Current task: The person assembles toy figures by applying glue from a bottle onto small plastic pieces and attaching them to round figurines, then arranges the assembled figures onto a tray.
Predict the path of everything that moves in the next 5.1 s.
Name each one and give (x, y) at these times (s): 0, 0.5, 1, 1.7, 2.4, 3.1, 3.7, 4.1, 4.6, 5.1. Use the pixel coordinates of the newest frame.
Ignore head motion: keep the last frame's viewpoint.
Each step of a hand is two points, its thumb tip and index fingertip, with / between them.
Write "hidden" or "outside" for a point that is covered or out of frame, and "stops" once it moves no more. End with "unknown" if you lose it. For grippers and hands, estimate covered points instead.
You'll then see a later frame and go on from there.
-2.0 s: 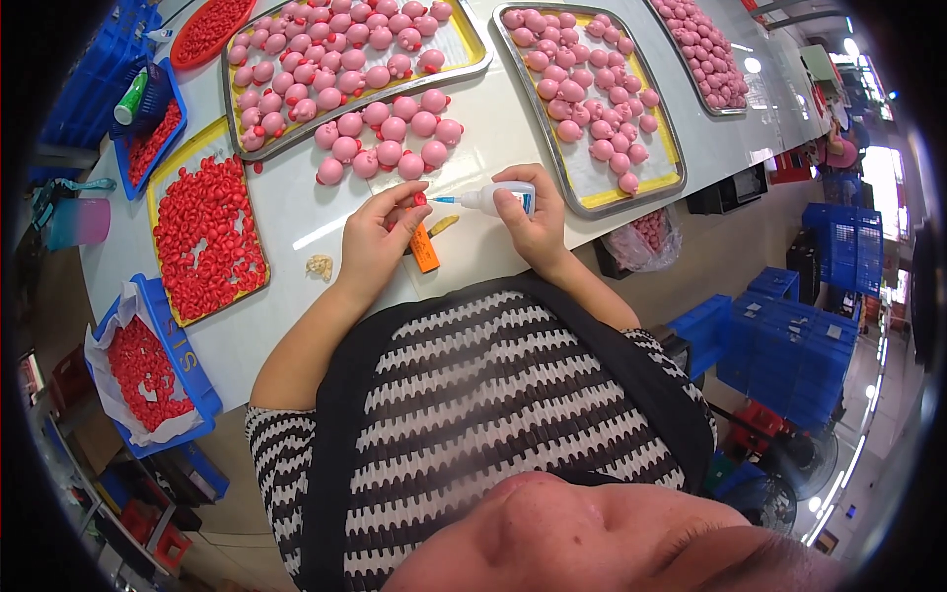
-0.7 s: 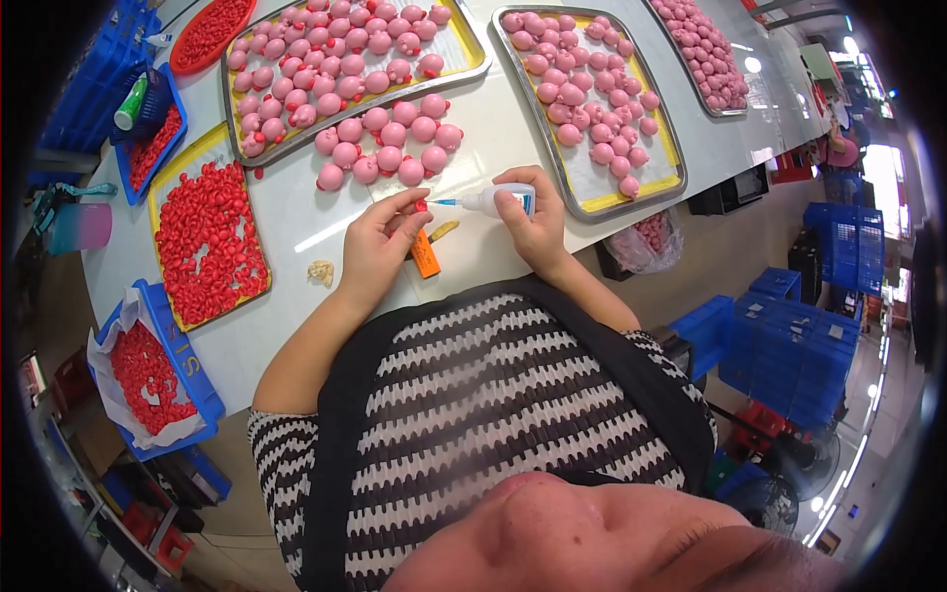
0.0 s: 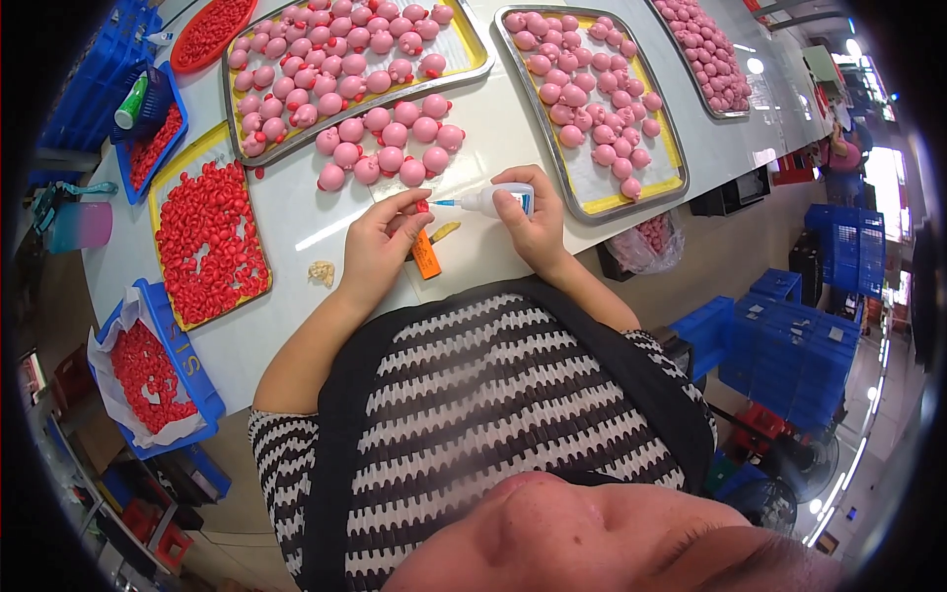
white glue bottle with blue nozzle: (494, 200) (493, 201) hidden hidden (497, 205) (495, 206) (504, 205) (478, 169) (485, 171) (473, 177)

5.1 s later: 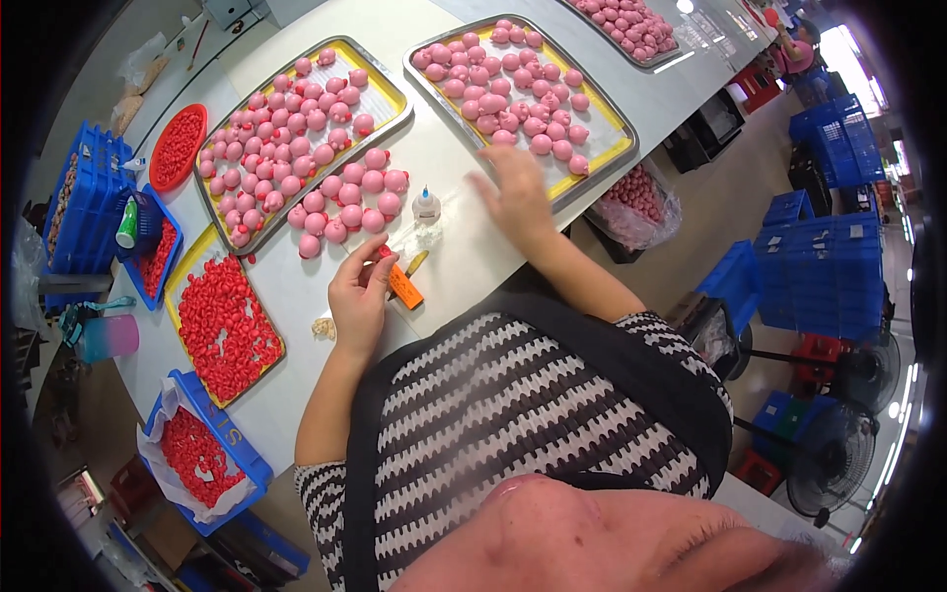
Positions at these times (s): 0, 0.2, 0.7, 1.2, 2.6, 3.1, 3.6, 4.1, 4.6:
small red plastic piece: (383, 252) (390, 252) (398, 253) (409, 256) (415, 262) (422, 264) (405, 254) stops
round pink figurine: (540, 144) (540, 144) (491, 193) (428, 251) stops
left hand: (389, 259)/(383, 240) (395, 260)/(389, 240) (403, 262)/(398, 243) (410, 268)/(407, 244) (414, 272)/(409, 250) (407, 258)/(425, 275) (407, 258)/(410, 252) (395, 256)/(410, 269) (397, 258)/(402, 256)
right hand: (471, 182)/(486, 153) (532, 149)/(555, 129) (491, 210)/(495, 173) (434, 272)/(422, 236) (436, 274)/(424, 241) (434, 245)/(422, 237) (429, 262)/(416, 233) (435, 235)/(413, 253) (433, 240)/(415, 245)

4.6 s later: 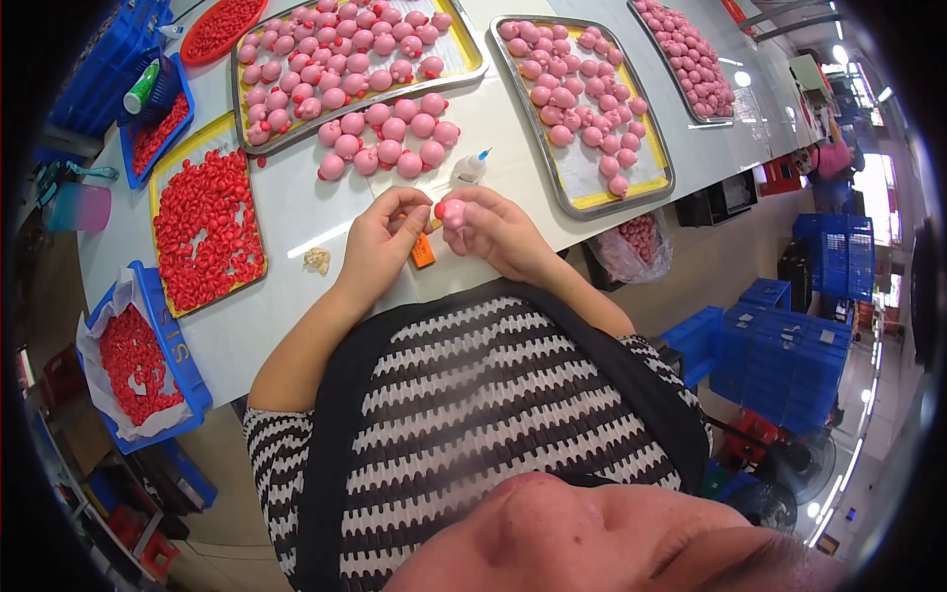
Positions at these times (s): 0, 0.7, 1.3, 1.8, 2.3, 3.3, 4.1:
round pink figurine: (454, 215) (489, 199) (489, 203) (378, 205) (338, 184) (348, 177) (348, 177)
left hand: (426, 210)/(428, 210) (419, 204)/(428, 207) (423, 207)/(431, 209) (467, 309)/(455, 312) (469, 291)/(459, 295) (331, 195)/(347, 209) (376, 211)/(365, 208)
right hand: (469, 205)/(446, 204) (487, 210)/(484, 190) (491, 208)/(490, 191) (387, 215)/(376, 190) (356, 187)/(345, 171) (448, 210)/(433, 195) (484, 194)/(478, 181)

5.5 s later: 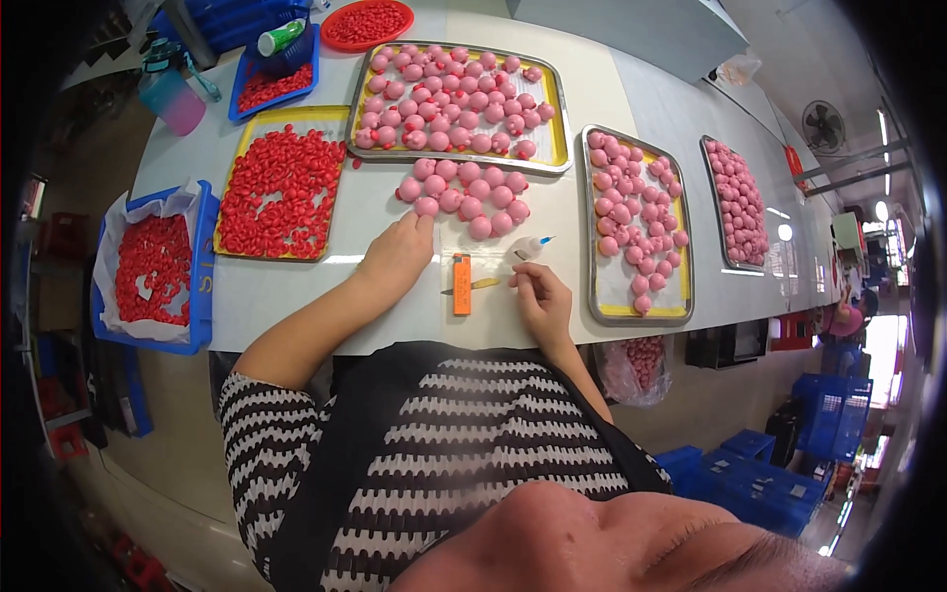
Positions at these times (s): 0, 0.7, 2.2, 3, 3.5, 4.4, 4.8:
white glue bottle with blue nozzle: (525, 249) (531, 249) (541, 252) (528, 281) stops
small red plastic piece: hidden (470, 257) (460, 231) (464, 242) (469, 248) stops
left hand: (425, 242)/(421, 233) (467, 254)/(474, 250) (455, 238)/(466, 229) (463, 251)/(465, 232) (467, 257)/(469, 237) stops
right hand: (520, 281)/(516, 270) (525, 258)/(544, 232) (524, 259)/(532, 251) (518, 286)/(529, 274) stops

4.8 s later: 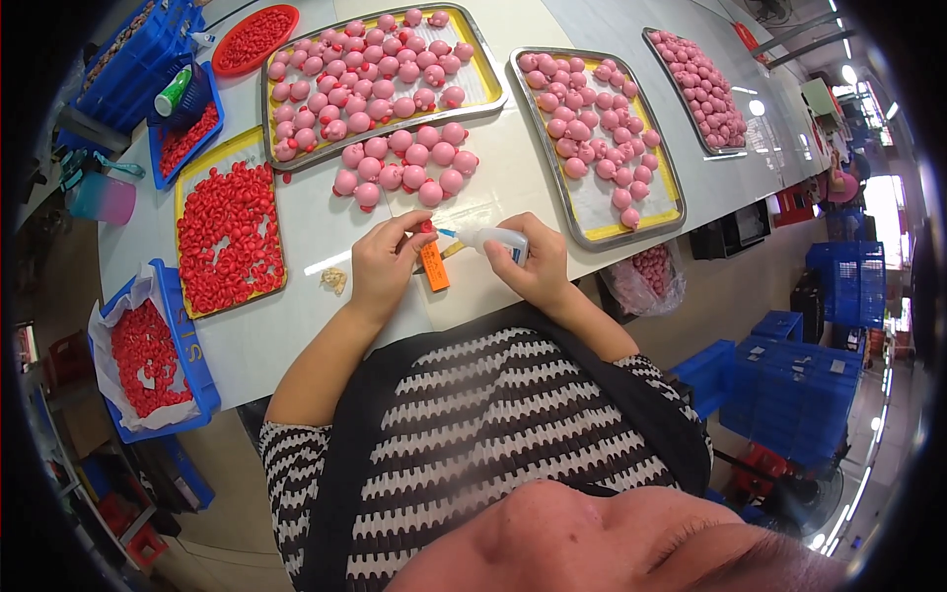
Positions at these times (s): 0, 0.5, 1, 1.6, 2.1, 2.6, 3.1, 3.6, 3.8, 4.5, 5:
white glue bottle with blue nozzle: (494, 240) (495, 239) (495, 239) (498, 200) stops
small red plastic piece: (426, 226) (427, 226) (427, 226) (419, 227) (421, 231) (433, 239) (443, 251) (446, 271) (445, 259) (443, 231) hidden
round pink figurine: (630, 218) (630, 218) (630, 218) (630, 218) (634, 216) (542, 232) (463, 250) (462, 265) (461, 255) (458, 231) (373, 179)
left hand: (431, 234)/(426, 215) (432, 237)/(427, 216) (432, 237)/(429, 217) (427, 238)/(419, 218) (428, 239)/(417, 220) (438, 248)/(431, 227) (444, 260)/(442, 242) (451, 270)/(439, 237) (445, 265)/(437, 239) (435, 237)/(437, 233) (419, 222)/(430, 201)
right hand: (486, 245)/(499, 233) (487, 244)/(498, 233) (486, 244)/(497, 232) (490, 213)/(508, 190) (605, 201)/(634, 184) (545, 244)/(538, 211) (472, 266)/(462, 234) (469, 272)/(454, 250) (470, 269)/(456, 241) (476, 255)/(470, 224) (505, 243)/(507, 221)

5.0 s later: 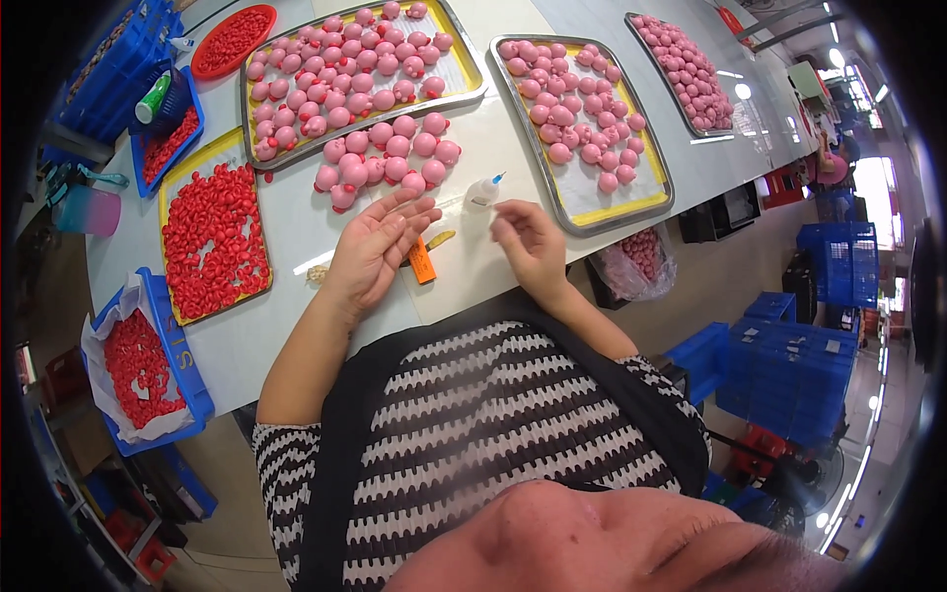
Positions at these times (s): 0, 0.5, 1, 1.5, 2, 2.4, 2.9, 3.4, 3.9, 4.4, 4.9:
white glue bottle with blue nozzle: (481, 194) (479, 200) (462, 227) (472, 220) (476, 217) (487, 230) (487, 232) (487, 234) stops
small red plastic piece: hidden hidden (406, 211) (404, 203) (409, 210) (413, 215) (417, 217) (417, 219) stops
left hand: (403, 215)/(413, 193) (399, 211)/(418, 204) (400, 213)/(403, 202) (395, 208)/(402, 197) (404, 208)/(410, 192) (414, 224)/(414, 203) (416, 225)/(416, 203) (415, 228)/(417, 208) stops
right hand: (491, 232)/(492, 210) (470, 221)/(475, 186) (463, 244)/(461, 217) (472, 232)/(470, 206) (479, 229)/(477, 202) (481, 234)/(489, 214) (476, 238)/(490, 216) stops

